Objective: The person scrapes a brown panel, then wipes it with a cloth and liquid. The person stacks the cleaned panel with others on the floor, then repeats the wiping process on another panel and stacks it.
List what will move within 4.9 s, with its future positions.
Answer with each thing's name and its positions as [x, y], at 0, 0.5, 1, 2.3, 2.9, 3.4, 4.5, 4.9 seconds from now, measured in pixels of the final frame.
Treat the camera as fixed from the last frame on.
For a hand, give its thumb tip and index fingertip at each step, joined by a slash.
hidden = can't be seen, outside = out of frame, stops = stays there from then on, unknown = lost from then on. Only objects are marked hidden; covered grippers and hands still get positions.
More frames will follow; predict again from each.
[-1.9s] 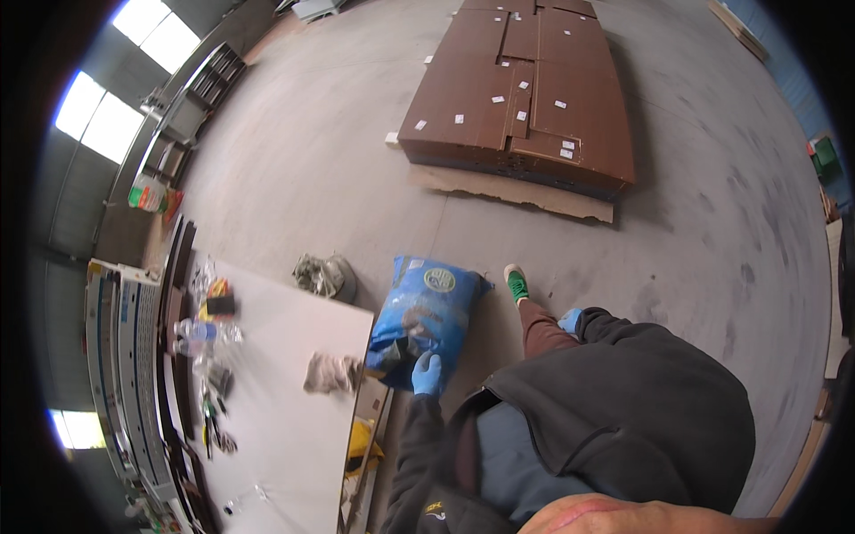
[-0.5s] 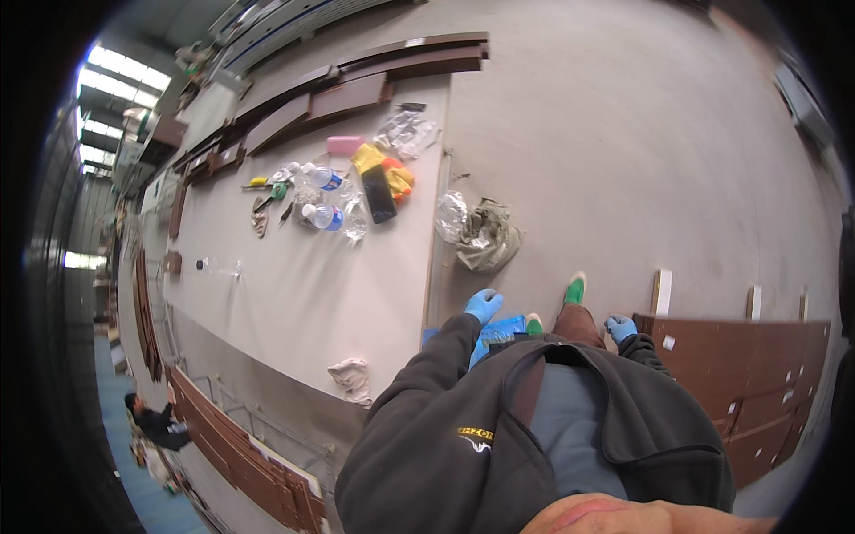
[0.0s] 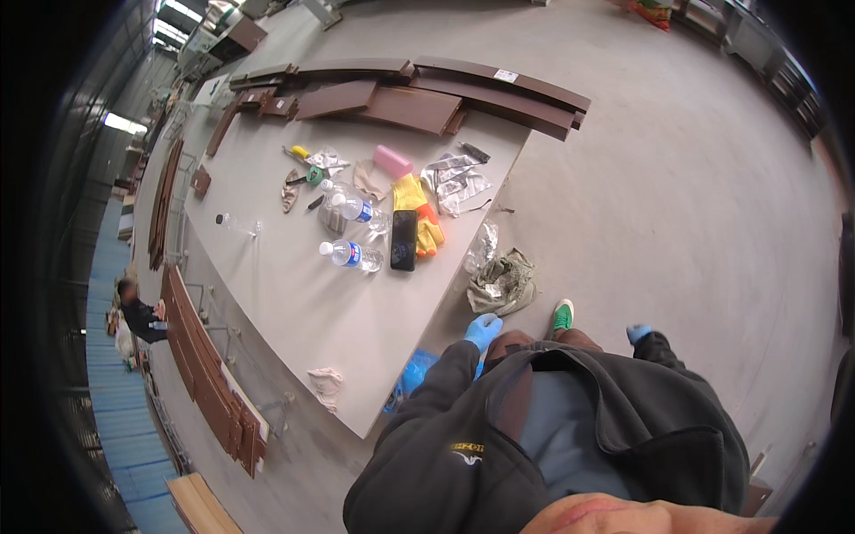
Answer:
long narrow brown panel with a groove and white label: [401, 107] [401, 107] [401, 107] [393, 105] [370, 77] [359, 44] [406, 99] [564, 56]
short rectangular brown panel: [335, 99] [335, 99] [335, 99] [342, 107] [317, 113] [342, 120] [406, 82] [461, 57]
left hand: [501, 321]/[495, 315] [461, 222]/[457, 215] [376, 124]/[374, 136] [343, 122]/[344, 132] [314, 134]/[320, 131] [343, 143]/[344, 144] [370, 109]/[388, 94] [554, 75]/[556, 60]
right hand: [624, 328]/[627, 337] [505, 190]/[500, 198] [467, 134]/[469, 147] [442, 135]/[432, 125] [420, 105]/[410, 90] [385, 35]/[384, 21] [475, 149]/[467, 141] [651, 173]/[670, 149]

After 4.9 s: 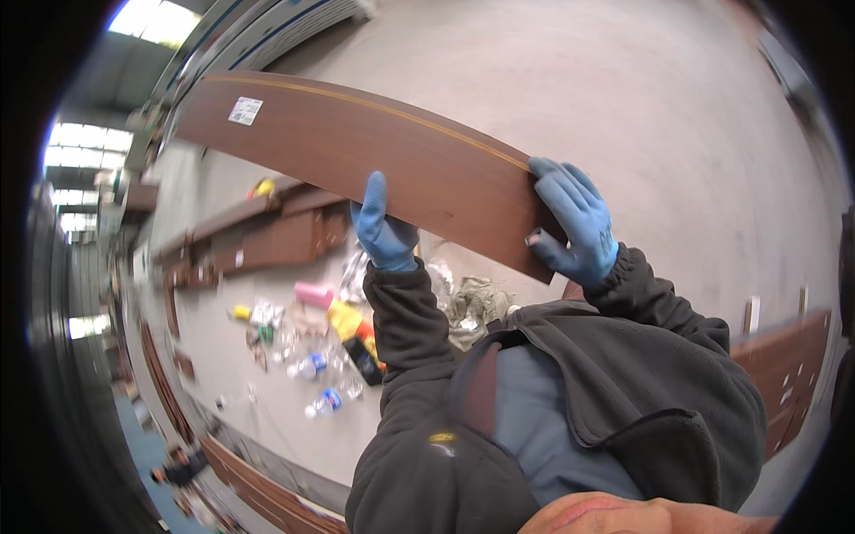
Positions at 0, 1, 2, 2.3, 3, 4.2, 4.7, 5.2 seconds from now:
long narrow brown panel with a groove and white label: [374, 150] [793, 133] hidden hidden hidden [817, 389] [805, 396] [801, 400]
left hand: [377, 181]/[371, 155] [780, 105]/[795, 128] [843, 225]/[842, 230] unknown
right hand: [531, 240]/[543, 188] [806, 211]/[810, 227] unknown

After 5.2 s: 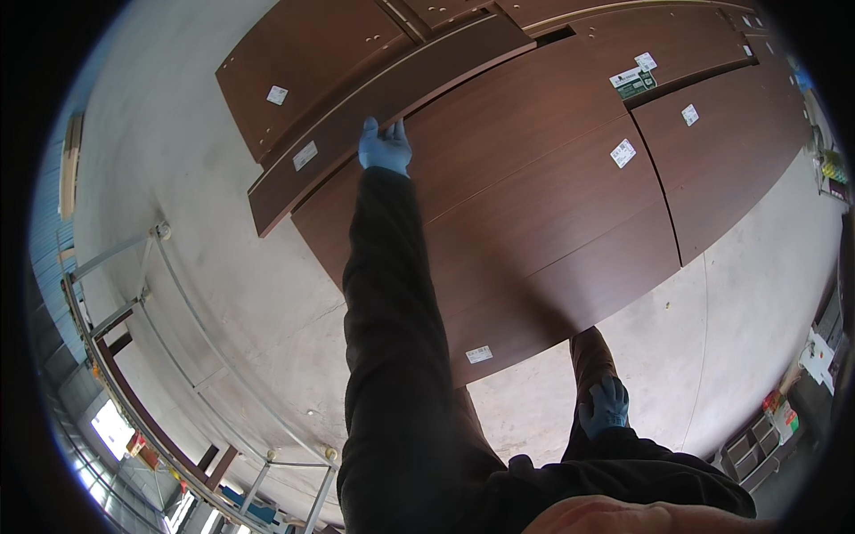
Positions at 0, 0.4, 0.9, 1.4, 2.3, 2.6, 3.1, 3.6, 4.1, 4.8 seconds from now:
left hand: [366, 121]/[373, 117] [369, 124]/[376, 120] [376, 121]/[382, 117] [376, 120]/[383, 114] [295, 186]/[295, 184] [287, 199]/[283, 204] [291, 205]/[290, 205] [278, 213]/[286, 203] [273, 220]/[290, 206] [284, 218]/[282, 216]
right hand: [585, 408]/[593, 390] [586, 406]/[594, 390] [586, 404]/[594, 387] [587, 404]/[596, 386] [573, 368]/[578, 345] [489, 156]/[504, 124] [478, 93]/[493, 66] [480, 94]/[493, 68] [481, 93]/[492, 68] [472, 97]/[486, 70]

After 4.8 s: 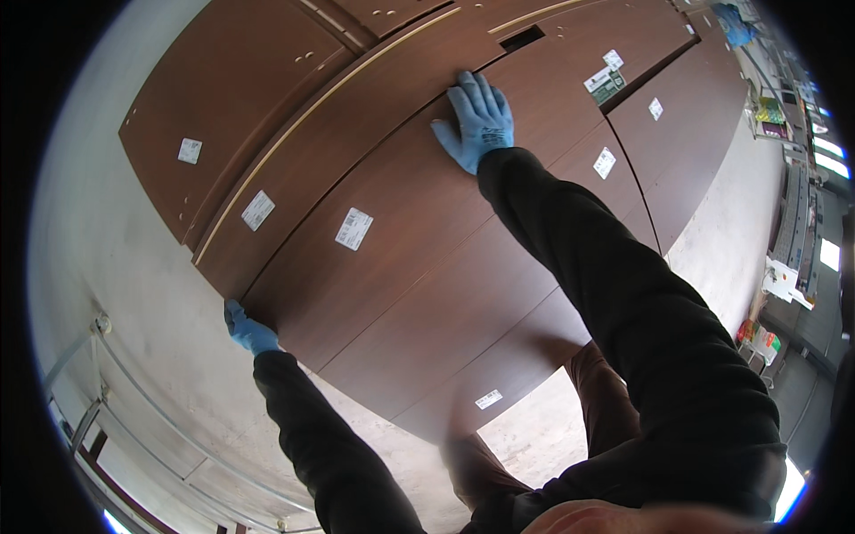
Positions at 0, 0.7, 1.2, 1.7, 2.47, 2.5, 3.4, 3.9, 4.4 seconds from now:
long narrow brown panel with a groove and white label: [341, 127] [326, 126] [288, 145] [589, 378] [705, 406] [706, 410] [777, 291] [791, 218] [788, 150]
left hand: [230, 302]/[227, 298] [200, 294]/[206, 288] [143, 367]/[146, 342] outside [611, 519]/[610, 498] [613, 521]/[612, 501] [761, 358]/[757, 347] [806, 236]/[796, 229] [803, 177]/[798, 179]
right hand: [439, 122]/[454, 87] [441, 118]/[458, 85] [373, 114]/[347, 127] [572, 426]/[551, 421] [713, 431]/[712, 432] [714, 435]/[712, 436] [795, 317]/[791, 306] [806, 232]/[801, 224] [799, 163]/[797, 160]

